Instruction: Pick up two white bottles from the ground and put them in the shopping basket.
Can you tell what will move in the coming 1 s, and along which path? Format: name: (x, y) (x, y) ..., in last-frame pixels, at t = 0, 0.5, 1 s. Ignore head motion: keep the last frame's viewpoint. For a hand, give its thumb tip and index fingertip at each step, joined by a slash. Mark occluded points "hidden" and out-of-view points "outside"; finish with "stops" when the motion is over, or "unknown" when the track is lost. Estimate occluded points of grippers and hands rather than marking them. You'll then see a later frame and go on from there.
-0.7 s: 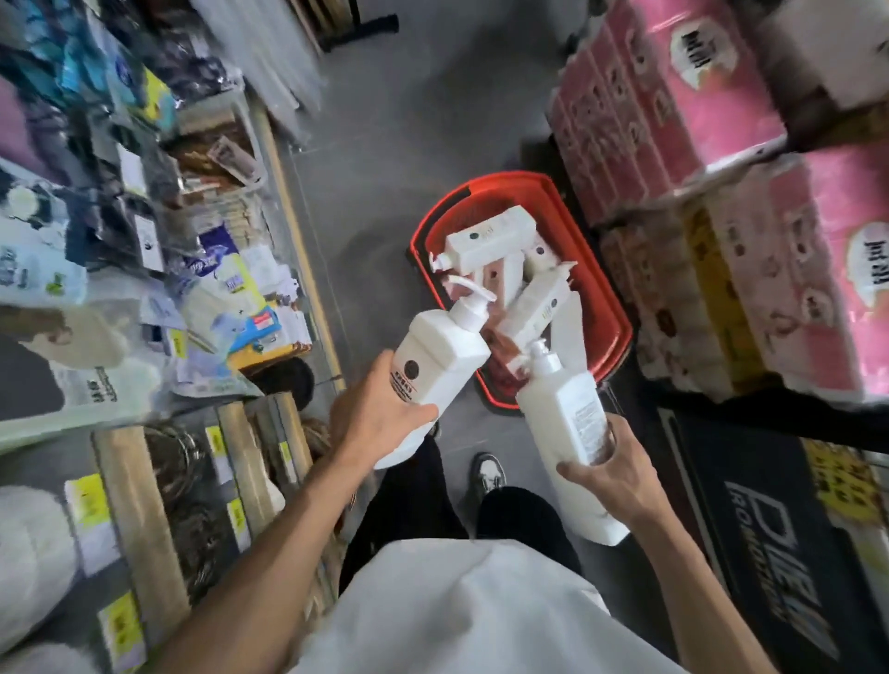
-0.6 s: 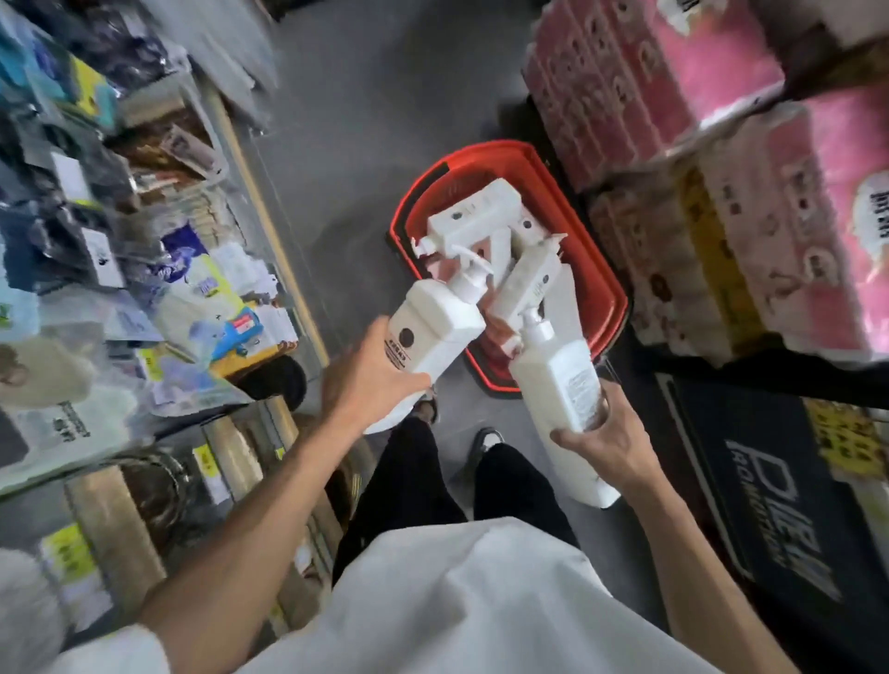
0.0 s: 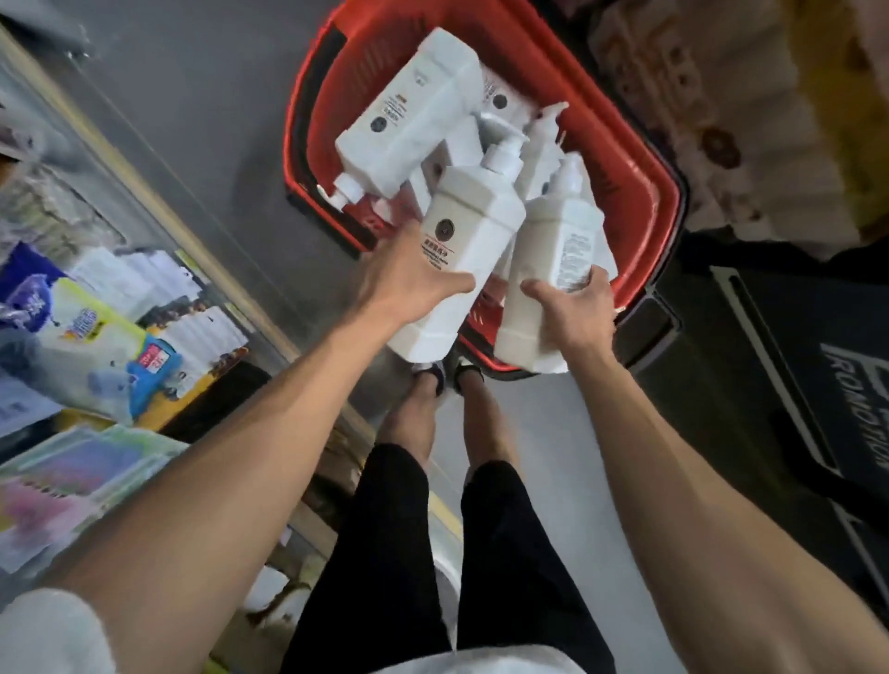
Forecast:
white pump bottle: (458, 250) (485, 159) (514, 116)
white pump bottle: (551, 275) (567, 224) (608, 217)
left hand: (475, 281)/(437, 243) (506, 193)/(485, 156) (569, 186)/(573, 132)
right hand: (525, 279)/(569, 278) (556, 238)/(596, 208) (604, 240)/(635, 195)

